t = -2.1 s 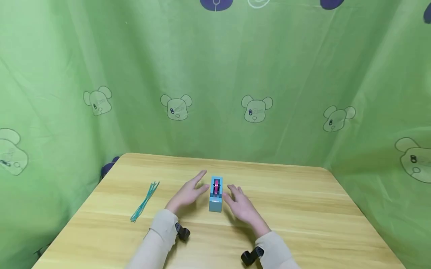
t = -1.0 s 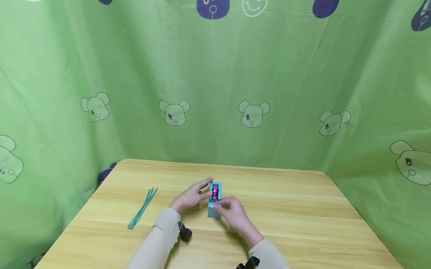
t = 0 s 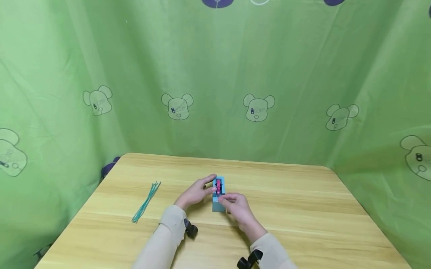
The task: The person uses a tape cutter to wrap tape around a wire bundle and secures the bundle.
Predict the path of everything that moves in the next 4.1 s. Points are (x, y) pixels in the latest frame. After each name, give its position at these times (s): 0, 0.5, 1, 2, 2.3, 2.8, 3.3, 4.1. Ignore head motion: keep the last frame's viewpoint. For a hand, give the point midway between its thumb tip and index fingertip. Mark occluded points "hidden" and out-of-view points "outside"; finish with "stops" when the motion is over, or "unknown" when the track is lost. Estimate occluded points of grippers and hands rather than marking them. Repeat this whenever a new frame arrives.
strip of clear tape: hidden hidden hidden (219, 196) (219, 197) (219, 200) (219, 202) (219, 207)
right hand: (229, 197) (229, 196) (228, 195) (229, 198) (229, 199) (229, 204) (229, 206) (229, 215)

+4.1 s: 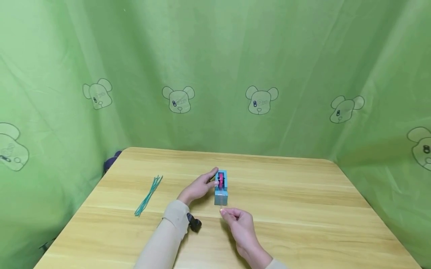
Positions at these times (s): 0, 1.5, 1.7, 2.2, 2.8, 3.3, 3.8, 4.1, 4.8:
strip of clear tape: (222, 202) (221, 211) stops
left hand: (229, 173) (228, 173) (228, 173) (222, 174) (209, 173) (200, 176) (187, 179) (180, 178) (171, 180)
right hand: (231, 209) (230, 225) stops

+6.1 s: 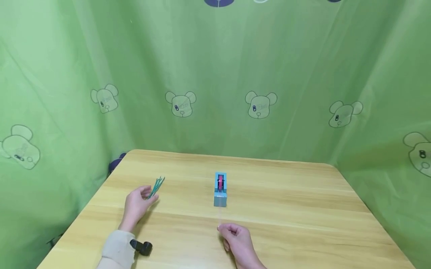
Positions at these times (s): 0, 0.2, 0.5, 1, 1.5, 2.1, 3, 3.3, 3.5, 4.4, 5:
bundle of teal wires: (150, 197) (150, 197) (150, 197) (151, 196) (150, 195) (151, 194) (149, 197) (149, 196) (148, 196) (147, 189) (153, 188)

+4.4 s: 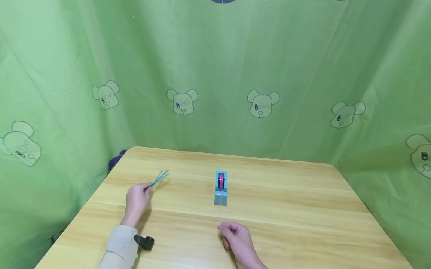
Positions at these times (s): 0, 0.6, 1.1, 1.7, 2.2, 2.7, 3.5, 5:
bundle of teal wires: (148, 187) (153, 187) (162, 190) (171, 196) (178, 201) (186, 205) (196, 209) (214, 217)
left hand: (163, 185) (168, 185) (177, 189) (186, 195) (192, 200) (200, 204) (209, 209) (227, 219)

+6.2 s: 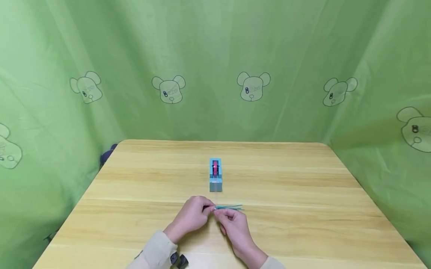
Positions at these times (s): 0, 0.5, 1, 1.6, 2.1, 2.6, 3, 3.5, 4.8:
right hand: (225, 211) (225, 210) (224, 209) (225, 209) (225, 210) (224, 210) (223, 211) (225, 215) (228, 196)

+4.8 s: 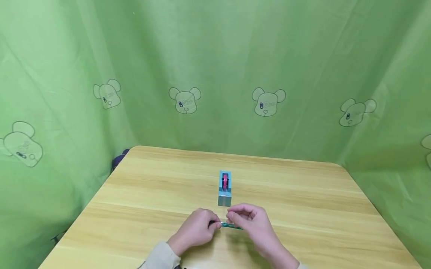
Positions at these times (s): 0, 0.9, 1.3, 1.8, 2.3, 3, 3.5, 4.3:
right hand: (239, 211) (239, 205) (237, 214) (234, 220) stops

